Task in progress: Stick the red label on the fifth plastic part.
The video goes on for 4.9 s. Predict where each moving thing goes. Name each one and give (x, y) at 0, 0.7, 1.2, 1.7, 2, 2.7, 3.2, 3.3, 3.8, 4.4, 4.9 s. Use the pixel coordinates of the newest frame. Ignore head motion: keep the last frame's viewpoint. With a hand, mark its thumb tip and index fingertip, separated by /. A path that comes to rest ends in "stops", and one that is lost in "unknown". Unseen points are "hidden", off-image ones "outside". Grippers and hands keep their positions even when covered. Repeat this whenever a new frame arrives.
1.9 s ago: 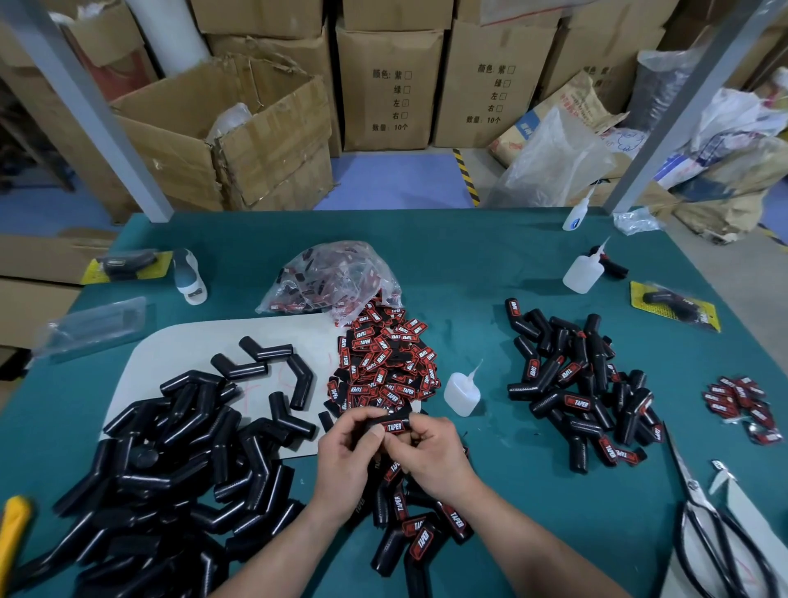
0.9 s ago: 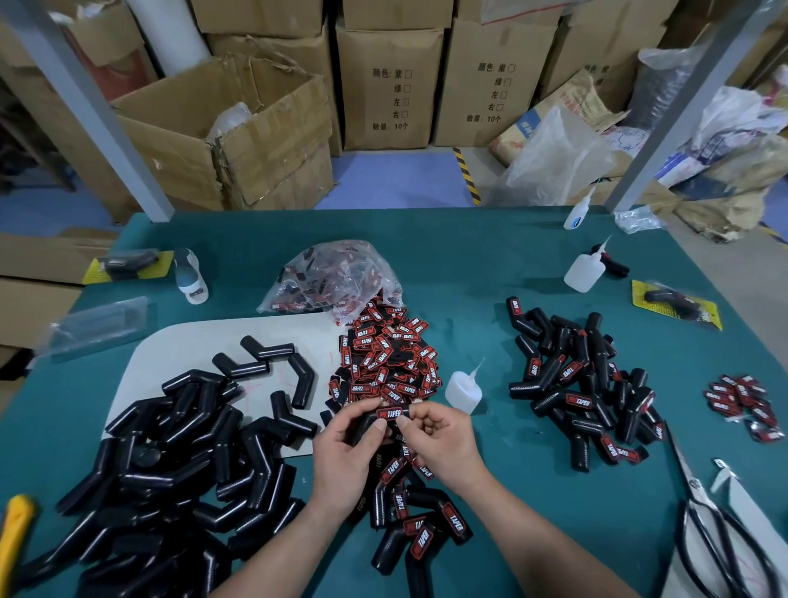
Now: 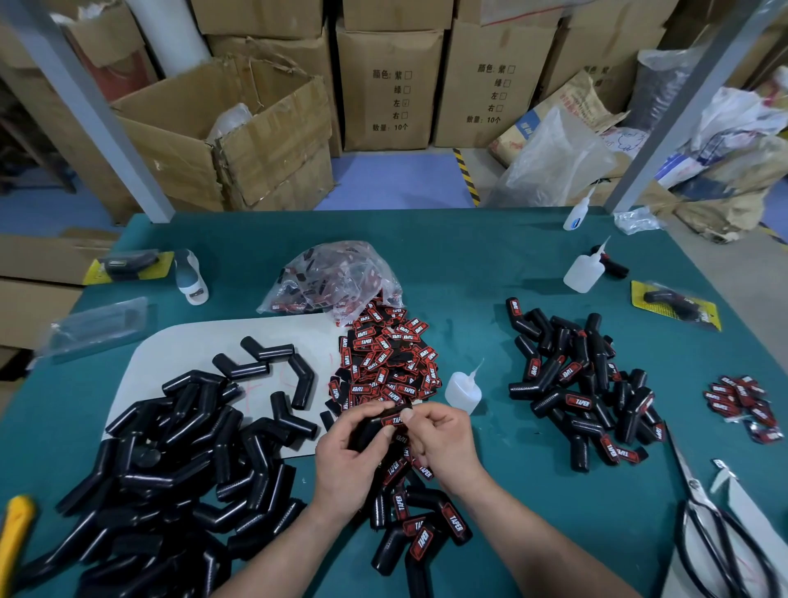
black bent plastic part with red label: (378, 423) (381, 419) (384, 406) (385, 409) (385, 409) (372, 410) (389, 415) (387, 419) (385, 426) (380, 417) (377, 418)
left hand: (389, 427)/(384, 405) (394, 429)/(375, 405) (383, 417)/(376, 395) (387, 418)/(385, 398) (387, 418)/(385, 399) (379, 415)/(360, 404) (383, 428)/(383, 402) (384, 424)/(384, 407) (382, 425)/(384, 415) (378, 417)/(383, 405) (380, 417)/(385, 403)
right hand: (403, 409)/(412, 441) (399, 409)/(399, 411) (393, 410)/(389, 393) (392, 416)/(387, 401) (393, 415)/(387, 400) (399, 409)/(405, 405) (396, 418)/(402, 433) (392, 422)/(397, 437) (385, 431)/(405, 457) (392, 417)/(394, 429) (398, 414)/(395, 427)

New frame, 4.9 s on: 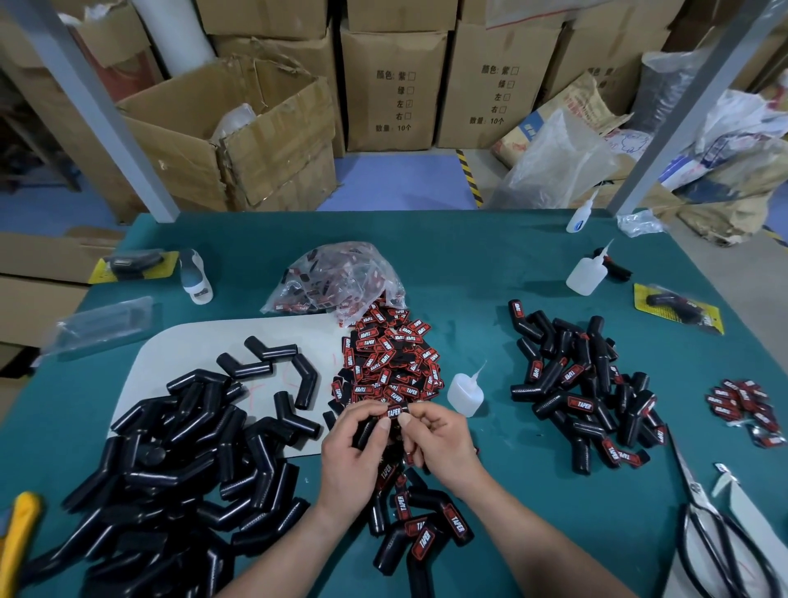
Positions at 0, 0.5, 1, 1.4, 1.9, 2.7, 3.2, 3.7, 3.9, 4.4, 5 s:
black bent plastic part with red label: (379, 418) (379, 419) (385, 424) (384, 421) (383, 422) (389, 419) (381, 416) (387, 424) (390, 426) (394, 438) (394, 492)
black bent plastic part: (309, 376) (309, 376) (309, 376) (309, 376) (309, 376) (309, 376) (309, 376) (309, 376) (309, 376) (311, 374) (377, 417)
left hand: (383, 417)/(387, 403) (379, 419)/(386, 407) (392, 426)/(392, 414) (386, 425)/(389, 411) (383, 425)/(390, 409) (398, 434)/(397, 402) (389, 427)/(377, 400) (392, 432)/(386, 412) (396, 437)/(392, 410) (335, 422)/(337, 392) (383, 426)/(374, 393)
right hand: (400, 414)/(397, 427) (400, 413)/(398, 423) (404, 408)/(409, 433) (396, 421)/(403, 439) (402, 415)/(409, 446) (395, 413)/(402, 433) (396, 415)/(392, 384) (395, 423)/(398, 409) (397, 428)/(399, 415) (406, 437)/(400, 428) (409, 420)/(392, 385)

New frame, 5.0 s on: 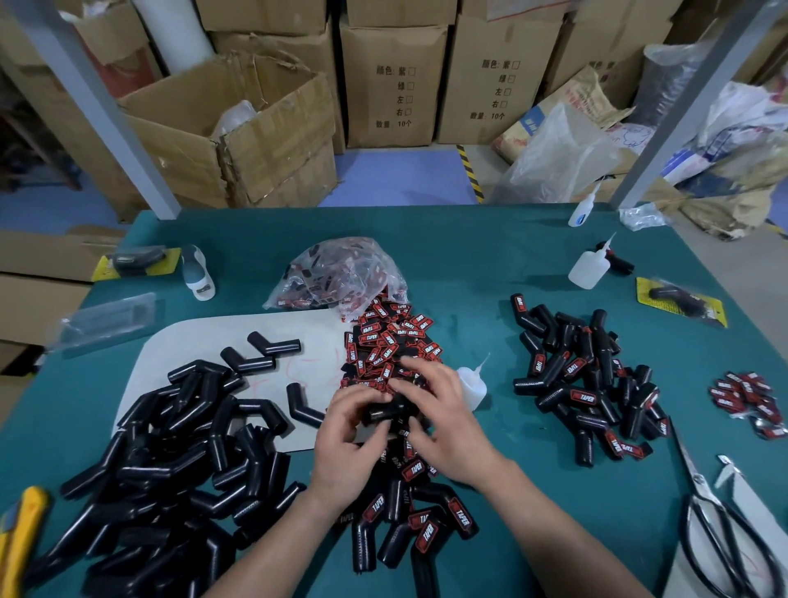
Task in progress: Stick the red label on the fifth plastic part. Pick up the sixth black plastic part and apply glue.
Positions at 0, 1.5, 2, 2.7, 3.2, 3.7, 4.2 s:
black bent plastic part: (380, 411) (380, 404) (373, 394) (381, 400) stops
translucent white glue bottle with needle tip: (469, 387) (459, 397) (489, 369) (493, 391) (488, 395) stops
left hand: (387, 419)/(378, 387) (393, 412)/(380, 379) (375, 405)/(367, 381) (386, 410)/(380, 384) stops
right hand: (412, 414)/(395, 379) (458, 396)/(467, 377) (481, 370)/(482, 363) (496, 383)/(492, 389) (485, 389)/(494, 395) stops

